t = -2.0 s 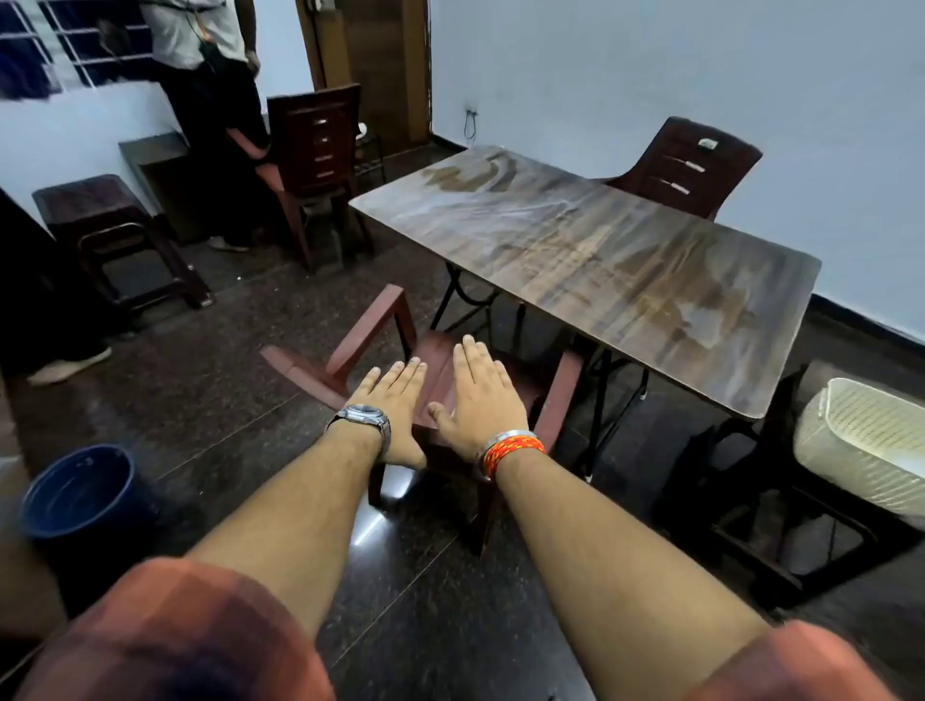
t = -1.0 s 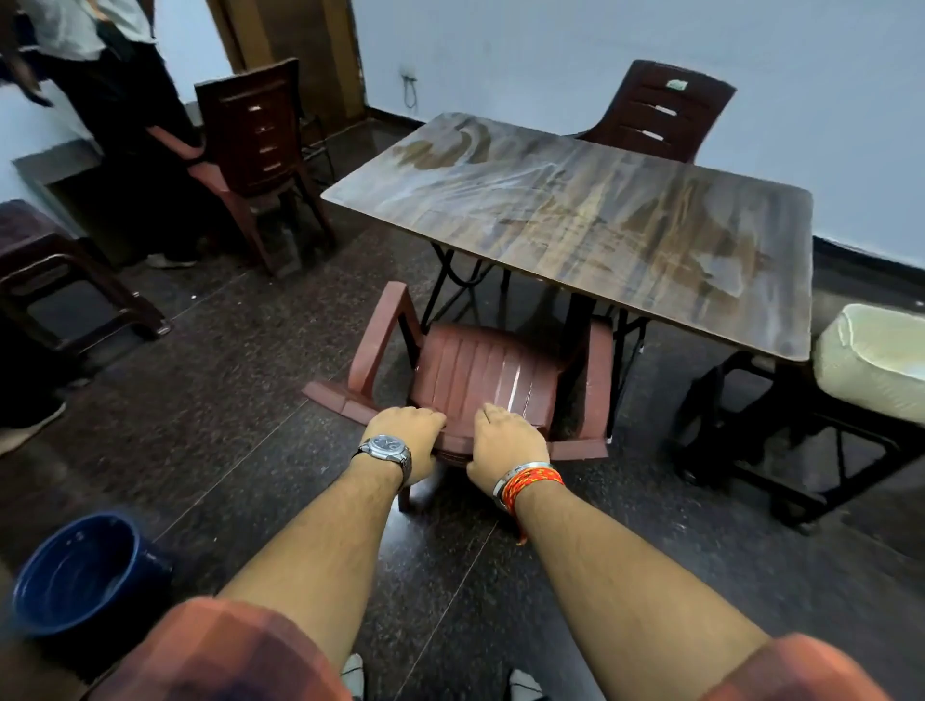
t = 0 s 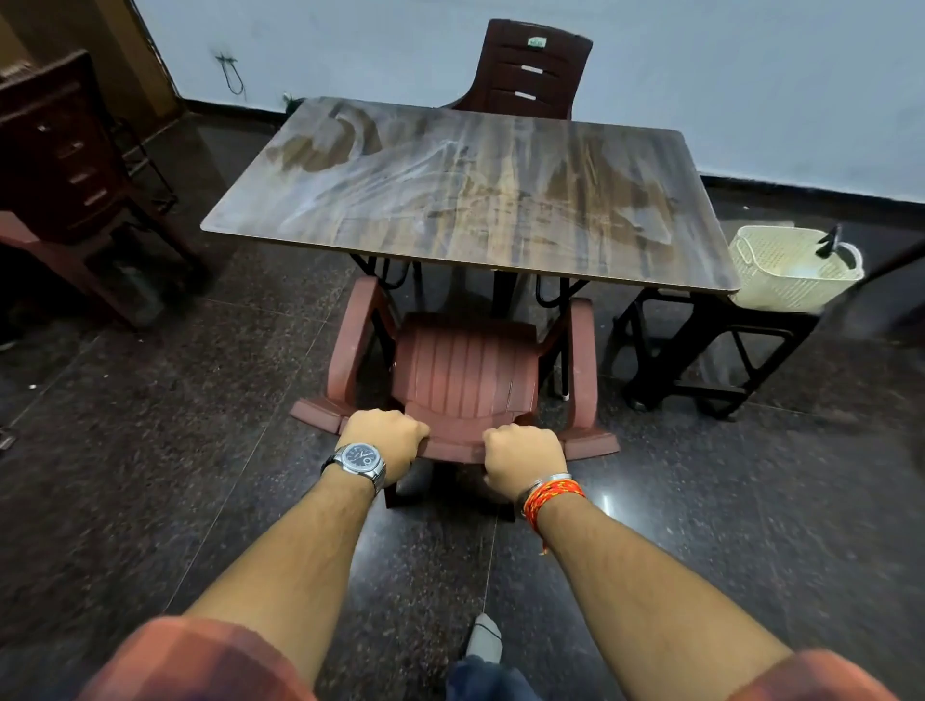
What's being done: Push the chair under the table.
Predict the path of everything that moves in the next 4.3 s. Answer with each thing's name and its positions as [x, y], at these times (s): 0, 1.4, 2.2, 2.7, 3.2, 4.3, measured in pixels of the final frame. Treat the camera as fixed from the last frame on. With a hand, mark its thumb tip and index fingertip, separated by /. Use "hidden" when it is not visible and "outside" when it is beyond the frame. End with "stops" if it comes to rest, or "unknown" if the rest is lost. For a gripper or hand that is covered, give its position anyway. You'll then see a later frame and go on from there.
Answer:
maroon plastic armchair: [460, 393] [434, 318] [466, 258] stops
left hand: [402, 439]/[423, 433] [405, 331]/[399, 299] [190, 148]/[166, 108] [190, 90]/[175, 61] [193, 54]/[192, 31] outside
right hand: [487, 456]/[493, 443] [399, 307]/[415, 284] [220, 156]/[238, 117] [206, 91]/[224, 62] [207, 54]/[229, 33] outside

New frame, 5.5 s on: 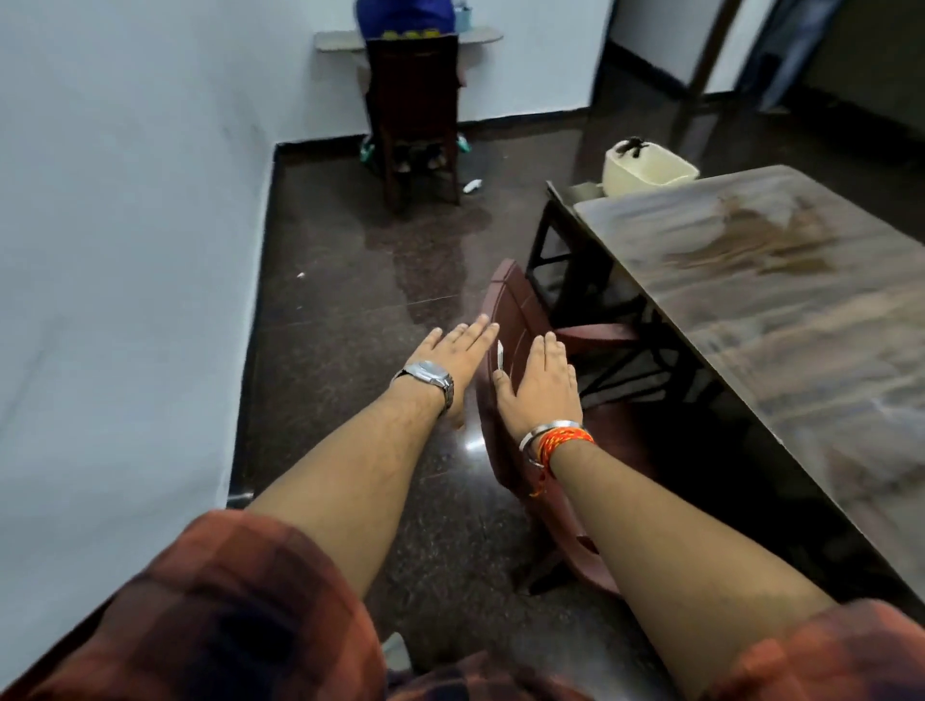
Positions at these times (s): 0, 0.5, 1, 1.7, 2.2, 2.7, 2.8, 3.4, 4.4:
maroon plastic armchair with sticker: [571, 434] [571, 434] [572, 424] [540, 396] [556, 388] [612, 400] [618, 404] [606, 401] [572, 344]
left hand: [459, 429]/[489, 320] [467, 359]/[535, 305] [486, 350]/[539, 328] [451, 352]/[463, 355] [481, 351]/[489, 356] [539, 380]/[550, 380] [545, 389]/[555, 391] [534, 399]/[561, 401] [549, 231]/[564, 198]
right hand: [501, 372]/[544, 335] [477, 338]/[538, 321] [464, 328]/[516, 350] [454, 386]/[471, 394] [482, 389]/[494, 392] [556, 419]/[574, 419] [565, 433]/[583, 433] [538, 409]/[585, 400] [559, 239]/[598, 224]

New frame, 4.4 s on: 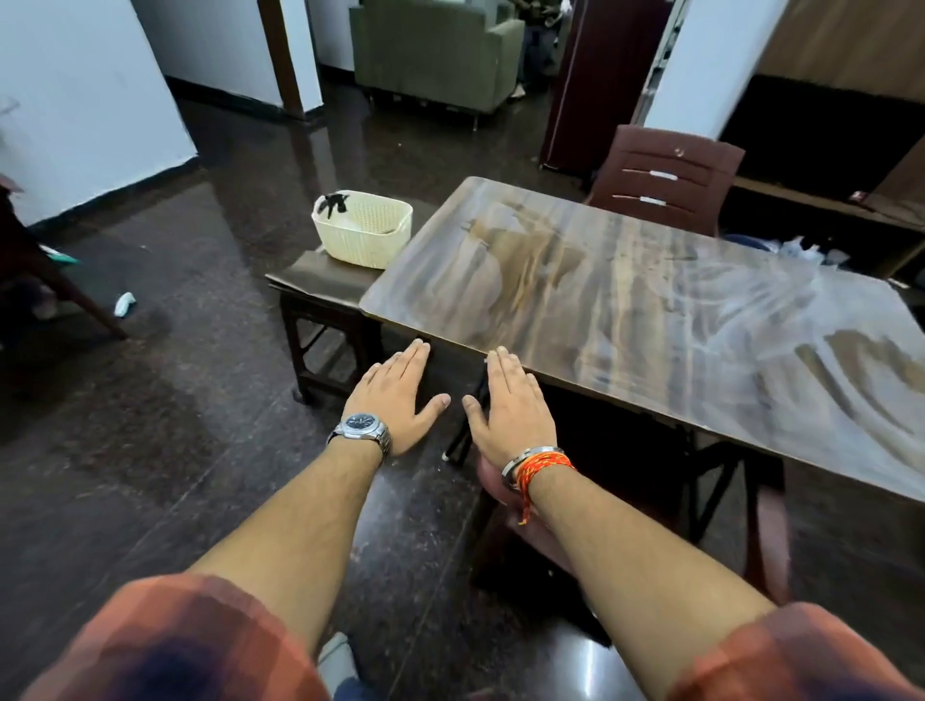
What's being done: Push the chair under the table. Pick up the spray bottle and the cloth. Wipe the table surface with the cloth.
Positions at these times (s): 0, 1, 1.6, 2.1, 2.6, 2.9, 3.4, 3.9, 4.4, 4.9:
white spray bottle with black nozzle: [337, 215] [337, 215] [337, 215] [337, 215] [350, 211] [349, 215] [345, 219] [351, 186] [389, 217] [415, 243]
red checkered cloth: hidden [380, 240] [380, 240] [380, 240] [383, 238] [387, 248] [388, 251] [398, 208] [474, 211] [509, 255]
left hand: [444, 391]/[422, 338] [303, 223]/[285, 191] [325, 202]/[317, 185] [342, 214]/[334, 204] [350, 210]/[346, 197] [363, 213]/[339, 212] [349, 212]/[342, 206] [365, 163]/[362, 176] [432, 190]/[422, 197] [456, 207]/[448, 224]
right hand: [469, 397]/[494, 352] [331, 223]/[352, 199] [339, 199]/[360, 187] [351, 224]/[363, 224] [363, 239]/[362, 243] [360, 252]/[365, 255] [366, 257]/[376, 253] [393, 197]/[398, 191] [463, 195]/[473, 192] [511, 235]/[519, 228]

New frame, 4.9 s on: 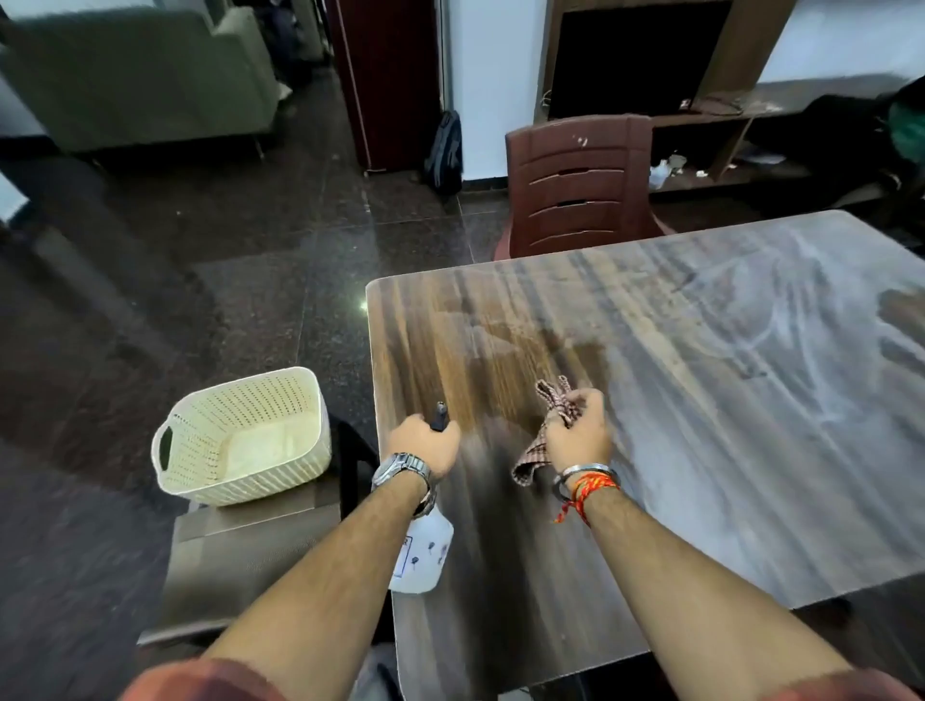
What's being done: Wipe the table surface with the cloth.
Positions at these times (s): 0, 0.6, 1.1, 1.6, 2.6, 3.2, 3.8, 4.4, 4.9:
white spray bottle with black nozzle: [425, 520] [401, 520] [395, 487] [389, 390] [390, 393] [390, 471] [371, 536] [406, 653] outside
red checkered cloth: [548, 423] [498, 421] [463, 399] [412, 325] [444, 323] [436, 373] [429, 421] [534, 494] [591, 577]
left hand: [454, 418]/[444, 439] [420, 415]/[415, 432] [405, 385]/[394, 402] [393, 304]/[385, 321] [394, 309]/[385, 327] [395, 373]/[375, 391] [386, 424]/[366, 444] [435, 530]/[422, 539] [482, 686]/outside
right hand: [559, 415]/[567, 400] [480, 453]/[482, 417] [435, 433]/[433, 401] [389, 354]/[381, 329] [424, 344]/[416, 322] [412, 402]/[405, 370] [395, 462]/[387, 422] [501, 533]/[498, 487] [556, 631]/[553, 573]

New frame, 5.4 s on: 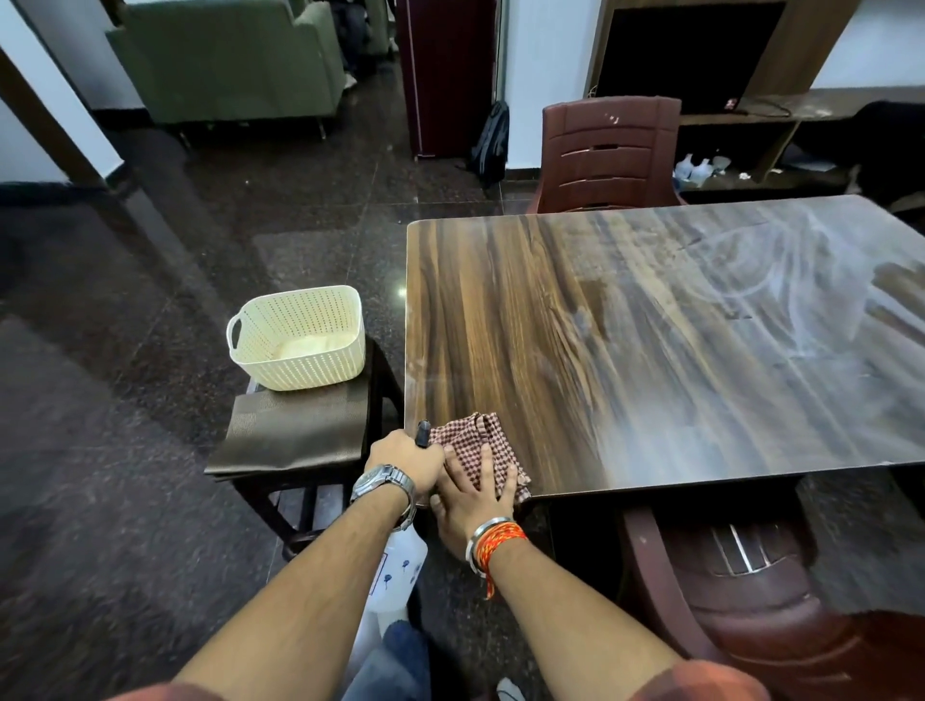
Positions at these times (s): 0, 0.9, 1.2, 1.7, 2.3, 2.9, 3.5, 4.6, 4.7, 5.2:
white spray bottle with black nozzle: [399, 549] [356, 384] [355, 376] [355, 440] [388, 546] [444, 509] [497, 432] [522, 401] [527, 407] [542, 445]
red checkered cloth: [478, 452] [429, 316] [428, 295] [437, 376] [472, 464] [517, 427] [563, 358] [625, 358] [592, 376] [671, 423]
left hand: [431, 443]/[421, 455] [391, 314]/[383, 333] [390, 310]/[382, 327] [392, 362]/[381, 380] [429, 448]/[418, 457] [494, 419]/[476, 430] [530, 349]/[508, 369] [554, 333]/[539, 341] [560, 336]/[543, 345] [579, 367]/[556, 377]
right hand: [437, 493]/[436, 451] [395, 345]/[402, 311] [400, 317]/[403, 293] [401, 405]/[406, 372] [427, 505]/[425, 466] [485, 459]/[481, 428] [532, 386]/[526, 354] [592, 378]/[596, 346] [559, 411]/[555, 374] [624, 436]/[635, 409]

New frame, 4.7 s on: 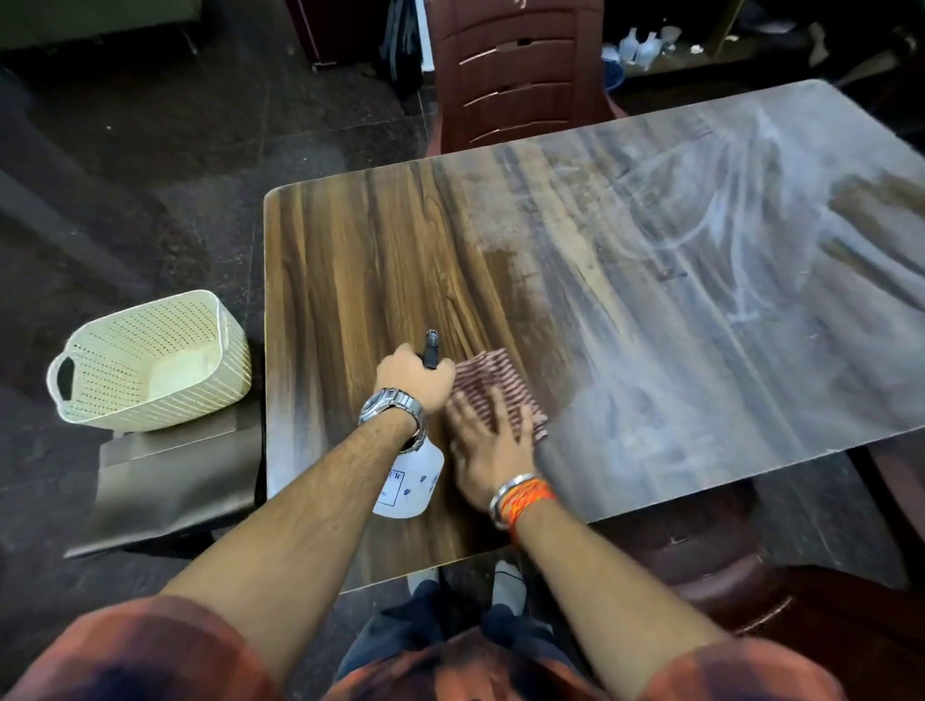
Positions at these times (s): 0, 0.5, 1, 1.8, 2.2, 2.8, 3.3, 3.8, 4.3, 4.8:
white spray bottle with black nozzle: [410, 458] [425, 517] [395, 689] outside outside outside outside outside outside [837, 527]
red checkered cloth: [494, 395] [590, 442] [602, 497] outside outside outside outside outside [820, 383] [658, 446]
left hand: [444, 359]/[428, 367] [461, 412]/[442, 416] [443, 556]/[425, 555] [879, 694]/[818, 676] outside outside outside outside [872, 452]/[859, 472] [737, 466]/[731, 488]
right hand: [458, 446]/[450, 397] [536, 467]/[550, 425] [580, 527]/[571, 487] outside outside outside outside outside [850, 423]/[778, 400] [706, 483]/[661, 487]

